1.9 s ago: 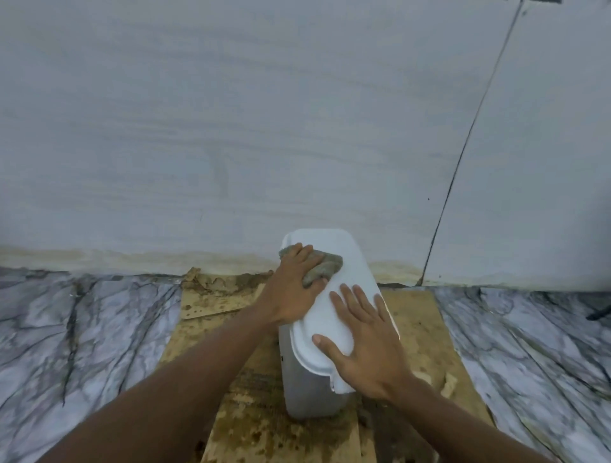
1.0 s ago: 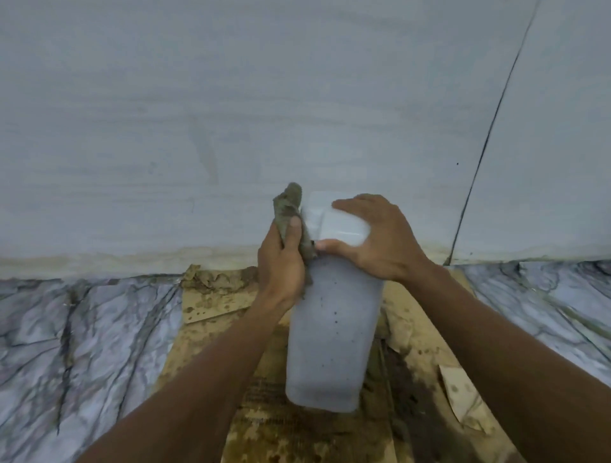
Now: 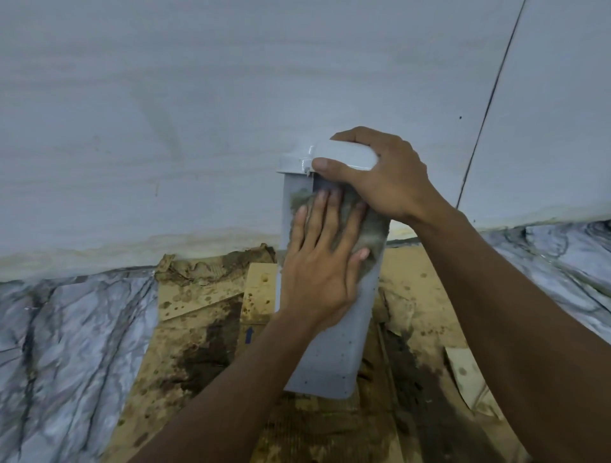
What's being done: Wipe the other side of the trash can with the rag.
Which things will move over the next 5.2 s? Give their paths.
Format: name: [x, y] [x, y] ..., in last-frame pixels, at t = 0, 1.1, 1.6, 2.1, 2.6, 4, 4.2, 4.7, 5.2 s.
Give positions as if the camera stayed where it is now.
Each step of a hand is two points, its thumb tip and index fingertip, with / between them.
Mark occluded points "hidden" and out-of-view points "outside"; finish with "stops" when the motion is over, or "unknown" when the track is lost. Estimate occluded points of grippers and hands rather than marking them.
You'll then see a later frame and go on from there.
white lidded plastic trash can: [332, 267] [334, 258] [333, 256] [334, 251] [332, 251] [330, 255] [333, 255] stops
gray-green rag: [342, 224] [351, 279] [340, 345] [335, 353] [349, 298] [323, 222] [335, 224] [339, 322] [347, 240]
left hand: [360, 243]/[350, 200] [368, 303]/[375, 260] [349, 386]/[370, 349] [341, 393]/[363, 352] [368, 330]/[377, 287] [335, 218]/[291, 190] [370, 244]/[336, 201] [346, 345]/[357, 303] [367, 258]/[352, 212]

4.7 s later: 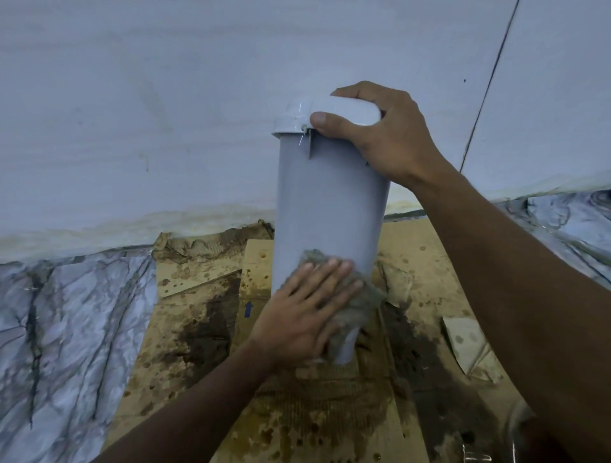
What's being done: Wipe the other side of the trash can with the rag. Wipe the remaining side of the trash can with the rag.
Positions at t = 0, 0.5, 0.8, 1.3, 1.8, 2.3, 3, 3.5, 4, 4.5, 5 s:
white lidded plastic trash can: [329, 221] [330, 224] [329, 222] [329, 224] [330, 227] [335, 231] [327, 277] [339, 301] [320, 290] [320, 295] [291, 288]
gray-green rag: [336, 292] [343, 208] [337, 295] [328, 198] [332, 326] [336, 302] [292, 154] [318, 226] [327, 283] [315, 336] [206, 278]
left hand: [344, 314]/[355, 273] [364, 226]/[348, 178] [343, 321]/[350, 276] [350, 211]/[323, 165] [335, 357]/[357, 321] [342, 331]/[363, 293] [292, 144]/[311, 125] [323, 236]/[309, 188] [386, 317]/[371, 240] [377, 413]/[375, 355] [220, 297]/[226, 250]
right hand: [313, 107]/[328, 102] [312, 111]/[328, 98] [313, 113]/[330, 98] [309, 118]/[328, 104] [313, 117]/[331, 101] [318, 122]/[334, 101] [322, 213]/[318, 166] [349, 226]/[330, 196] [316, 197]/[298, 171] [325, 194]/[310, 169] [279, 194]/[287, 166]

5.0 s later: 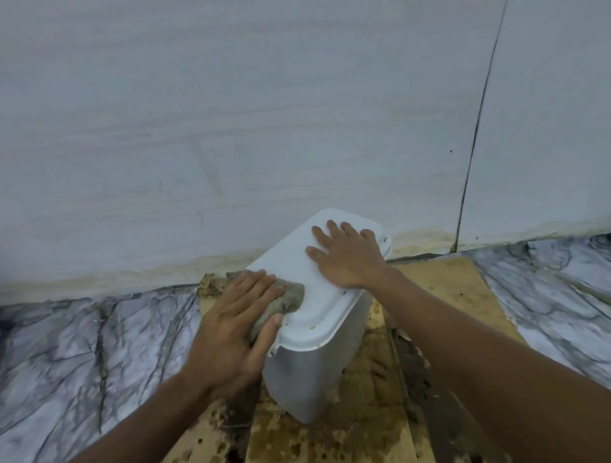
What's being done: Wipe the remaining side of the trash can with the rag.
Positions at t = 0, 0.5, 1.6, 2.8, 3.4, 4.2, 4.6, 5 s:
white lidded plastic trash can: [320, 310] [306, 309] [341, 313] [334, 317] stops
gray-green rag: [270, 299] [267, 286] [290, 249] [269, 269] [315, 282] [289, 272] [313, 275] [276, 271]
left hand: [280, 309]/[280, 282] [289, 297]/[283, 279] [298, 253]/[301, 237] [285, 280]/[279, 259] [343, 299]/[351, 267] [296, 288]/[304, 261] [337, 292]/[345, 265] [292, 286]/[291, 259]
right hand: [311, 245]/[315, 225] [308, 235]/[304, 219] [345, 246]/[361, 226] [363, 250]/[350, 233] stops

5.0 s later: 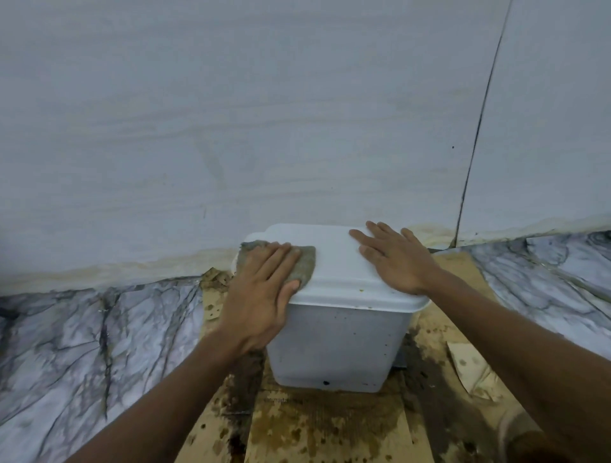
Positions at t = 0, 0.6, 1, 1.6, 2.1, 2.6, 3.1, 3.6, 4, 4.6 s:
gray-green rag: [279, 263] [274, 259] [275, 265] [285, 269] [285, 265] [298, 289] [341, 286] [335, 286] [368, 285] [393, 296]
left hand: [294, 277]/[293, 251] [292, 266]/[282, 244] [298, 261]/[284, 241] [323, 262]/[311, 243] [321, 259]/[313, 241] [262, 235]/[271, 224] [285, 241]/[285, 229] [281, 246]/[285, 235] stops
right hand: [364, 244]/[353, 227] [363, 245]/[352, 228] [363, 244]/[352, 228] [367, 246]/[355, 229] [364, 245]/[353, 228] [290, 271]/[291, 237] [315, 291]/[317, 258] [303, 282]/[306, 255] [333, 275]/[338, 250] [400, 267]/[395, 247]

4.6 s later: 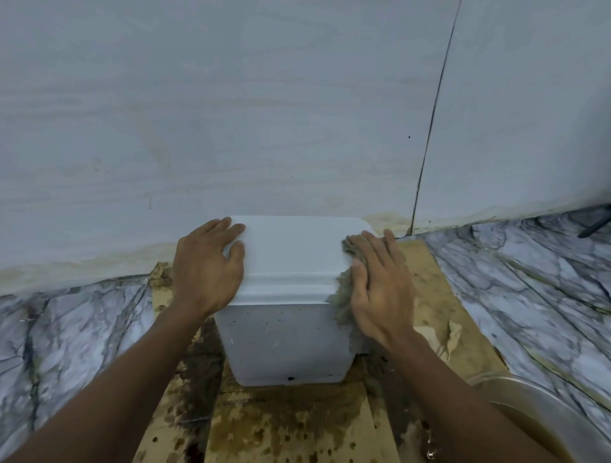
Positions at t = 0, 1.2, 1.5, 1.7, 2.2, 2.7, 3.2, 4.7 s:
gray-green rag: [355, 286] [323, 282] [359, 284] [344, 277] [361, 284] [356, 281] [363, 279] [308, 280]
right hand: [361, 257]/[356, 236] [301, 279]/[294, 247] [356, 275]/[346, 242] [307, 283]/[294, 248] [351, 277]/[345, 244] [346, 275]/[341, 242] [370, 259]/[366, 235] [293, 258]/[311, 230]

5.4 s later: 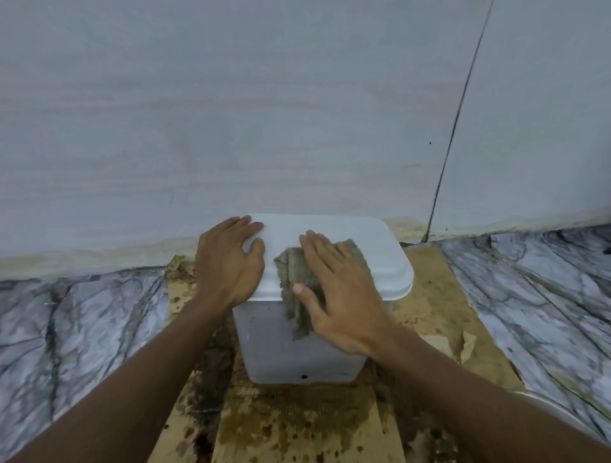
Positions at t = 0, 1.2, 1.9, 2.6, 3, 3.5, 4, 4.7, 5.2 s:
white lidded plastic trash can: [311, 299] [314, 297] [311, 276] [309, 269] stops
gray-green rag: [315, 282] [299, 276] [280, 238] [272, 264] [285, 278] [351, 272] [339, 275] [340, 309] [343, 317]
left hand: [257, 239]/[259, 224] [283, 249]/[284, 234] [311, 247]/[297, 213] [293, 252]/[259, 228] [312, 279]/[299, 246] [382, 284]/[381, 252] [366, 284]/[367, 254] [364, 339]/[379, 314] [362, 347]/[376, 321]
right hand: [294, 281]/[301, 233] [349, 293]/[339, 229] [337, 232]/[332, 198] [335, 224]/[331, 195] [338, 224]/[334, 196] stops

